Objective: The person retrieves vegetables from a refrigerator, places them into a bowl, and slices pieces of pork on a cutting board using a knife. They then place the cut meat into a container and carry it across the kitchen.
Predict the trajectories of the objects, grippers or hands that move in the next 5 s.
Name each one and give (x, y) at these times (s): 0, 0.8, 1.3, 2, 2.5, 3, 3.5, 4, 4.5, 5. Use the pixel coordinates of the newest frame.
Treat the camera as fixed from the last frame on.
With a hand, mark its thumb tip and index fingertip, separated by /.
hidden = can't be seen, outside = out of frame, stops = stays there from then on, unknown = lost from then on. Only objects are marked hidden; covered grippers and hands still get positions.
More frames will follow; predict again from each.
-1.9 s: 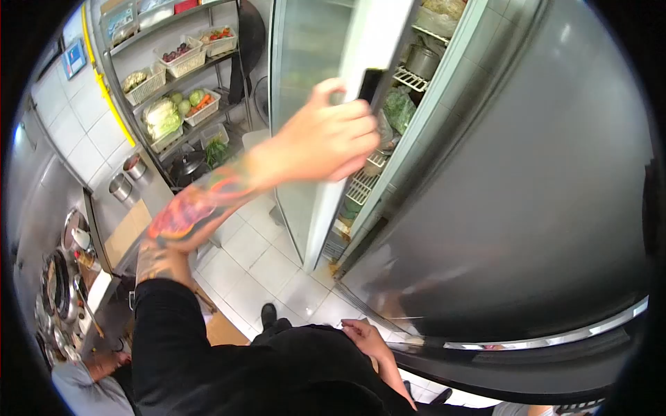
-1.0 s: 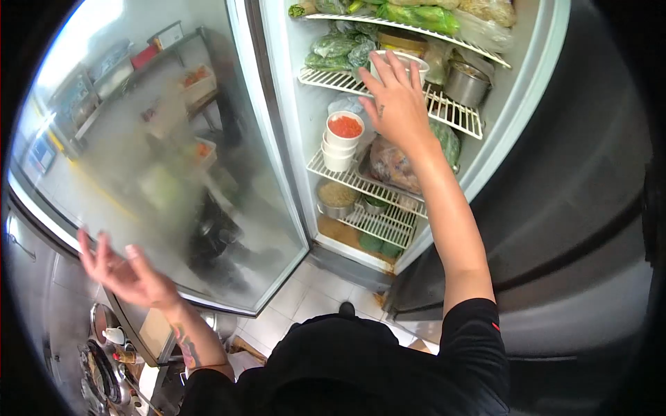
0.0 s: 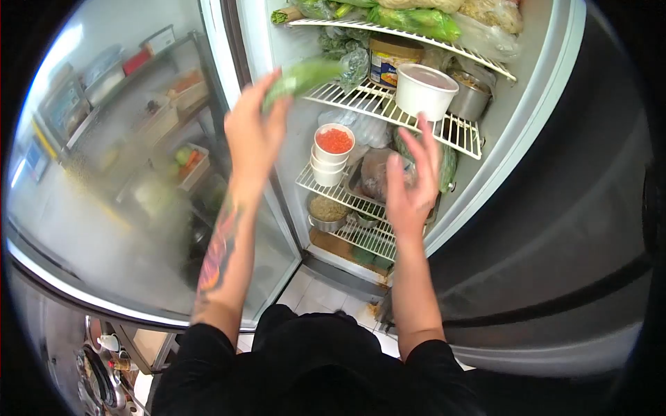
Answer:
clear plastic bag: (302, 79) (363, 405) outside outside hidden hidden hidden hidden hidden hidden
bunch of green beans: (302, 79) (361, 406) outside outside hidden hidden hidden hidden hidden hidden
left hand: (283, 95)/(278, 70) (321, 400)/(337, 381) outside outside unknown
right hand: (391, 154)/(406, 126) (371, 400)/(384, 380) outside unknown

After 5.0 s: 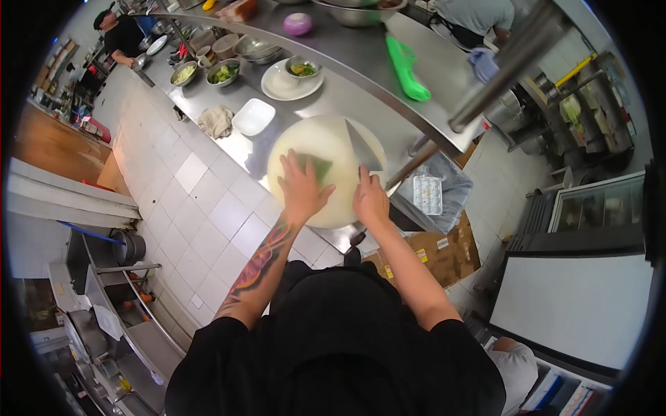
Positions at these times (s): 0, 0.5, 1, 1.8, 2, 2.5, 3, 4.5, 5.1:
clear plastic bag: (311, 167) (263, 191) (189, 131) (137, 88) (131, 78) (139, 59) (128, 65) (151, 51) (143, 50)
bunch of green beans: (311, 167) (262, 191) (188, 134) (135, 89) (129, 78) (137, 60) (128, 67) (149, 52) (138, 51)
steel mixing bowl: hidden hidden (177, 26) (177, 26) (177, 26) (177, 26) (180, 31) (171, 67) (166, 65)
left hand: (332, 179)/(319, 155) (241, 192)/(257, 173) (151, 189)/(149, 183) (124, 168)/(125, 171) (112, 123)/(113, 124) (138, 55)/(140, 54) (159, 32)/(159, 32) (152, 62)/(158, 56) (151, 64)/(156, 61)
right hand: (358, 185)/(363, 163) (281, 167)/(267, 176) (192, 114)/(182, 119) (140, 82)/(133, 86) (135, 70)/(126, 76) (143, 53)/(139, 56) (131, 66)/(133, 64) (150, 46)/(156, 48) (144, 46)/(146, 47)

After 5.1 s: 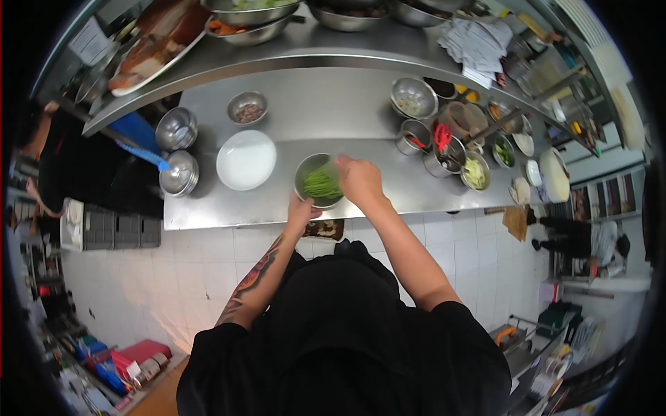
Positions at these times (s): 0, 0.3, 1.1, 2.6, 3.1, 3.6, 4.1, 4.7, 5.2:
clear plastic bag: (331, 173) (335, 175) (423, 238) (540, 247) (555, 229) (559, 212) (542, 206) (519, 193) (534, 215)
bunch of green beans: (321, 184) (324, 189) (343, 158) (540, 144) (540, 134) stops
steel mixing bowl: (321, 181) (323, 183) (341, 158) (539, 145) (539, 135) stops
round white plate: (523, 142) (523, 142) (523, 142) (523, 142) (523, 142) (530, 139) (519, 191) (378, 190) (391, 178)
small steel bowl of chopped vegetables: (524, 127) (524, 127) (524, 127) (524, 127) (524, 127) (533, 127) (527, 174) (373, 171) (375, 155)
left hand: (311, 197)/(306, 186) (317, 192)/(314, 182) (334, 171)/(327, 169) (536, 147)/(534, 147) (511, 143)/(503, 138) (524, 145)/(519, 142) (507, 210)/(500, 205) (371, 215)/(360, 214) (513, 182)/(511, 182)
right hand: (339, 162)/(340, 162) (353, 162)/(351, 159) (443, 235)/(436, 231) (546, 251)/(544, 250) (560, 229)/(558, 229) (564, 208)/(563, 208) (548, 202)/(547, 201) (527, 188)/(526, 188) (542, 212)/(540, 212)

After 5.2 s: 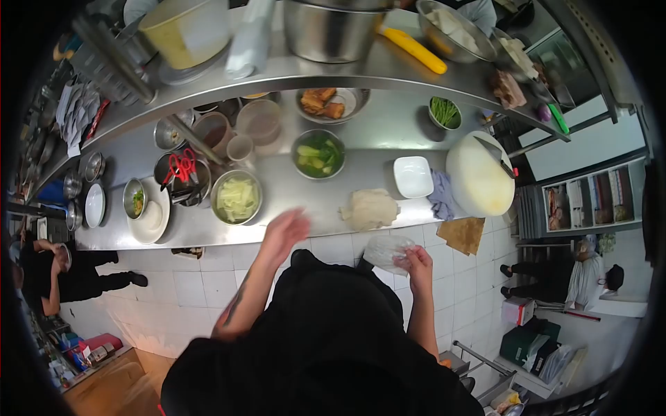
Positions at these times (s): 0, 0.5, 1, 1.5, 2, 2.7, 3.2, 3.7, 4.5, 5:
clear plastic bag: (388, 253) (467, 264) (485, 242) (470, 257) (526, 210) (517, 142) hidden hidden hidden hidden
black-handled chef's knife: (495, 156) (495, 156) (495, 156) (495, 156) (495, 156) (495, 156) (506, 161) (519, 179) stops
wide steel bowl: (331, 102) (331, 97) (457, 136) (471, 125) (346, 104) stops
piece of browned pork belly: hidden hidden hidden (485, 182) (485, 182) (485, 182) (485, 182) (483, 184) (481, 187) (495, 197)
piece of browned pork belly: hidden hidden hidden (492, 168) (492, 168) (492, 168) (492, 168) (505, 173) (504, 180) (504, 180)
left hand: (291, 209)/(301, 206) (314, 104)/(312, 107) (442, 120)/(440, 121) (466, 116)/(461, 112) (342, 124)/(342, 127) (481, 199)/(477, 194) (485, 170)/(486, 152) (510, 173)/(509, 151) (486, 186)/(482, 168) (504, 208)/(508, 195)
right hand: (408, 247)/(406, 247) (480, 262)/(478, 262) (496, 241)/(494, 240) (483, 255)/(480, 254) (538, 212)/(536, 209) (521, 147)/(516, 146) (515, 175)/(514, 163) (528, 192)/(524, 184) stops

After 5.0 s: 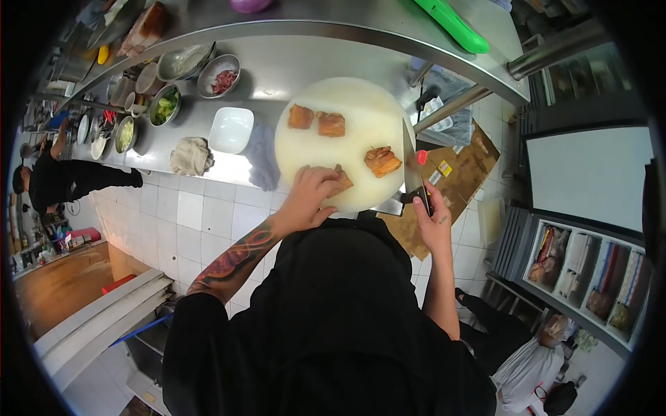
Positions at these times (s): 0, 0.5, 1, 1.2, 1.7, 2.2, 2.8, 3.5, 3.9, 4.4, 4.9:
black-handled chef's knife: (412, 166) (408, 165) (408, 164) (408, 164) (405, 164) (360, 131) (326, 150) (307, 108) (320, 153) (316, 153) (302, 108)
piece of browned pork belly: (301, 116) (301, 116) (301, 116) (299, 117) (294, 130) stops
piece of browned pork belly: (331, 124) (339, 123) (345, 118) stops
left hand: (333, 203)/(340, 183) (335, 135)/(347, 108) (343, 129)/(344, 94) (289, 106)/(274, 85) (277, 135)/(281, 112) (301, 131)/(280, 106) (296, 136)/(286, 115) stops
right hand: (415, 197)/(421, 179) (414, 194)/(420, 177) (413, 194)/(416, 178) (414, 194)/(417, 178) (411, 193)/(416, 178) (378, 165)/(383, 145) (342, 173)/(348, 155) (318, 134)/(328, 124) (335, 178)/(343, 163) (332, 175)/(341, 169) (312, 135)/(321, 122)

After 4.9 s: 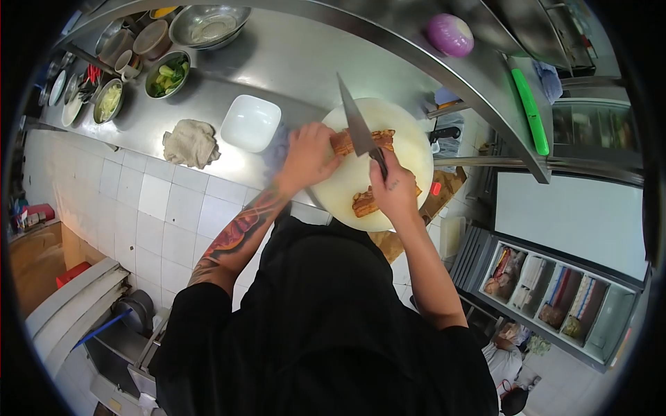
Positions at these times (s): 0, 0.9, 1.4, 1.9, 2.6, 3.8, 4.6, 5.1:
black-handled chef's knife: (359, 127) (347, 151) (391, 153) (423, 197) (400, 211) (380, 204) (380, 215) (376, 211)
piece of browned pork belly: (342, 142) (346, 140) (347, 142) (348, 145) (349, 124) stops
piece of browned pork belly: (364, 204) (364, 204) (364, 204) (364, 204) (362, 200) (354, 187) stops
left hand: (336, 155)/(332, 131) (331, 155)/(332, 141) (346, 160)/(346, 122) (332, 143)/(365, 132) (365, 211)/(369, 188) (349, 202)/(356, 190) (335, 198)/(329, 177) (346, 202)/(341, 180)
right hand: (374, 160)/(380, 148) (357, 174)/(367, 175) (398, 192)/(404, 181) (426, 230)/(429, 220) (413, 244)/(418, 229) (397, 231)/(403, 225) (403, 245)/(407, 231) (394, 237)/(402, 234)

